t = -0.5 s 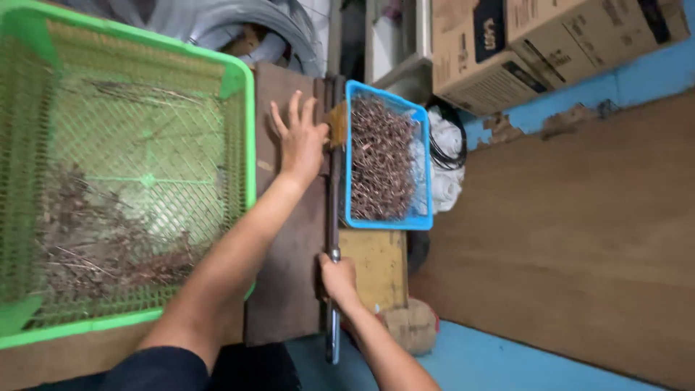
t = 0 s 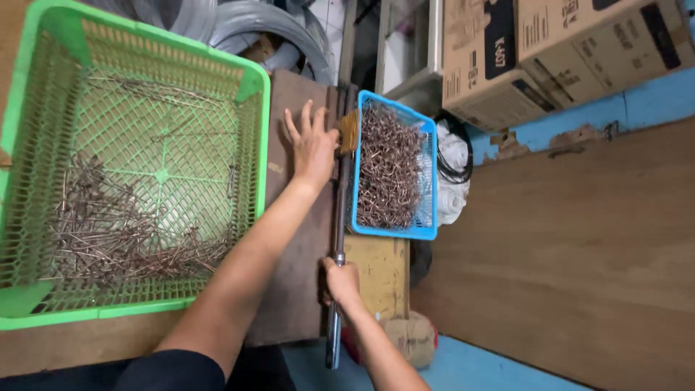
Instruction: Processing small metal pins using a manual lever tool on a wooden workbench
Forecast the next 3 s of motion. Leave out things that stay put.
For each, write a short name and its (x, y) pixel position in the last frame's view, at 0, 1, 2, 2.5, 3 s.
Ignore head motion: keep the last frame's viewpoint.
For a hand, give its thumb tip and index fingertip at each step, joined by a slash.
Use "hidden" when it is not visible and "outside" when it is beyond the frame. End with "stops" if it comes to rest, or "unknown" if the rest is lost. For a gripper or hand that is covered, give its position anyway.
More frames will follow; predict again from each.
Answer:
metal lever with chrome handle: (339, 252) (378, 239) (341, 254) stops
small metal pin: hidden (340, 165) (371, 225) hidden hidden
left hand: (337, 148)/(334, 142) (336, 164)/(334, 161) (364, 218)/(362, 213) (401, 191)/(399, 189) (291, 206)/(292, 202)
right hand: (320, 262)/(320, 275) (420, 236)/(363, 261) (382, 232)/(386, 229) (419, 194)/(425, 192) (379, 190)/(381, 185)

